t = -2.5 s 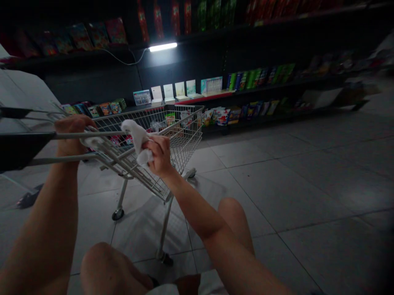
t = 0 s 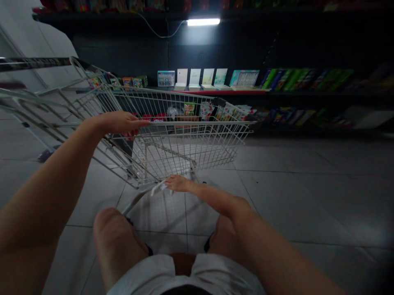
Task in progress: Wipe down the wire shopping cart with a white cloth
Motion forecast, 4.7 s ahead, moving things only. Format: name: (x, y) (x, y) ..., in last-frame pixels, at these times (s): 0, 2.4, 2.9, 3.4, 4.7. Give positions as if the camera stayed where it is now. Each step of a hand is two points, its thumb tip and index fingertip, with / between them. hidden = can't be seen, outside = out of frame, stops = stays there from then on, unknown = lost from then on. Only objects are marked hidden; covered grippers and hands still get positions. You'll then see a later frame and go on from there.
wire shopping cart: (154, 143) (161, 134) stops
left hand: (148, 123)/(136, 136) (179, 183)/(178, 182) (166, 181)/(163, 173) (163, 183)/(163, 174) (166, 179)/(168, 177)

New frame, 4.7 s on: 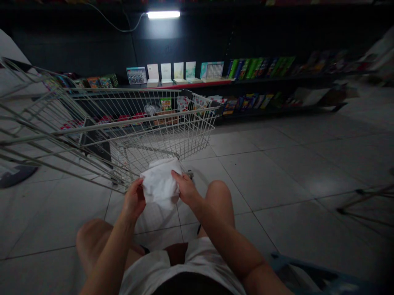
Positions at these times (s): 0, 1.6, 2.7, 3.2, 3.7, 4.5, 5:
wire shopping cart: (132, 136) (132, 136) (126, 148) (127, 144) (129, 143) (129, 141) (133, 137)
white cloth: (161, 182) hidden hidden (142, 133) (174, 129) (137, 153) (126, 152)
left hand: (144, 180)/(147, 178) (167, 191)/(165, 185) (94, 117)/(83, 133) (94, 125)/(84, 135) (74, 132)/(70, 137) (115, 135)/(102, 144) (123, 129)/(112, 141)

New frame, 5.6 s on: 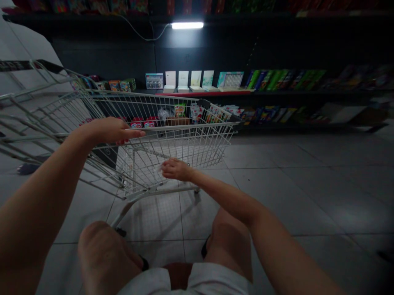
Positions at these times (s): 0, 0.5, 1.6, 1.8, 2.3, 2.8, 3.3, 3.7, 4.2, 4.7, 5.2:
wire shopping cart: (148, 143) (146, 143) (145, 145) (143, 144) (141, 140) (138, 140) (130, 144) (122, 148) (119, 155) (117, 157) (122, 153)
white cloth: (163, 168) (173, 170) (192, 139) (190, 170) (187, 165) (200, 164) (202, 153) (215, 131) (224, 133) (218, 170) (199, 129)
left hand: (142, 134)/(125, 145) (142, 131)/(124, 144) (132, 130)/(124, 138) (127, 129)/(116, 140) (188, 128)/(176, 128) (185, 127)/(175, 129) (178, 132)/(167, 133) (163, 138)/(152, 140) (145, 144)/(137, 146) (128, 143)/(121, 148) (202, 154)/(189, 151)
right hand: (166, 175)/(164, 176) (172, 175)/(171, 176) (189, 150)/(183, 149) (191, 175)/(186, 174) (185, 168)/(182, 167) (196, 156)/(195, 154) (196, 160)/(192, 155) (210, 138)/(202, 133) (219, 139)/(211, 133) (219, 173)/(214, 167) (204, 133)/(195, 129)

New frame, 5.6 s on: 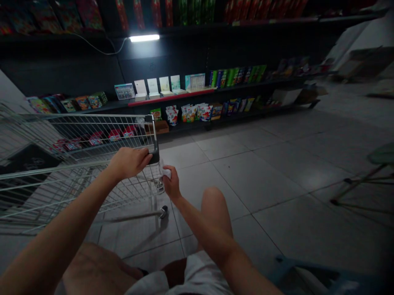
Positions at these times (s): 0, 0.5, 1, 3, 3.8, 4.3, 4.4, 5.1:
wire shopping cart: (83, 170) (68, 171) (64, 174) (57, 174) (58, 178) (71, 166) (74, 161) (92, 157)
white cloth: (166, 174) (155, 180) (146, 192) hidden (117, 187) (130, 157) (115, 162) (152, 129)
left hand: (152, 155)/(143, 159) (139, 158)/(130, 161) (140, 161)/(130, 161) (132, 184)/(122, 178) (113, 233)/(111, 222) (123, 192)/(104, 192) (126, 184)/(109, 183) (104, 180)/(98, 184)
right hand: (165, 173)/(164, 166) (153, 183)/(150, 178) (147, 202)/(141, 200) (130, 178)/(127, 181) (120, 199)/(109, 196) (133, 160)/(124, 157) (128, 168)/(118, 167) (156, 131)/(148, 127)

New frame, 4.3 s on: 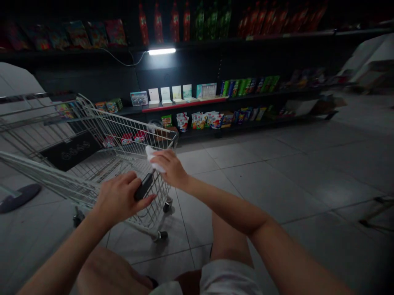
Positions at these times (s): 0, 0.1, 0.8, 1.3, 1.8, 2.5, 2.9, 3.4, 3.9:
wire shopping cart: (108, 164) (109, 160) (122, 157) (123, 156) (127, 153) (128, 152) (129, 153) (125, 155) (129, 152)
white cloth: (155, 159) (141, 164) (173, 134) (182, 153) (141, 187) (178, 165) (170, 167) (165, 188) (181, 168)
left hand: (152, 192)/(133, 191) (154, 185)/(136, 183) (132, 180)/(124, 183) (134, 177)/(126, 180) (143, 171)/(134, 174) (142, 173)/(132, 176) (143, 172)/(133, 175) (138, 177)/(128, 180) (140, 176)/(129, 179)
right hand: (158, 163)/(150, 159) (153, 170)/(144, 168) (176, 136)/(169, 132) (182, 158)/(182, 148) (142, 197)/(135, 192) (180, 168)/(174, 163) (166, 172)/(168, 162) (167, 191)/(163, 193) (176, 169)/(177, 165)

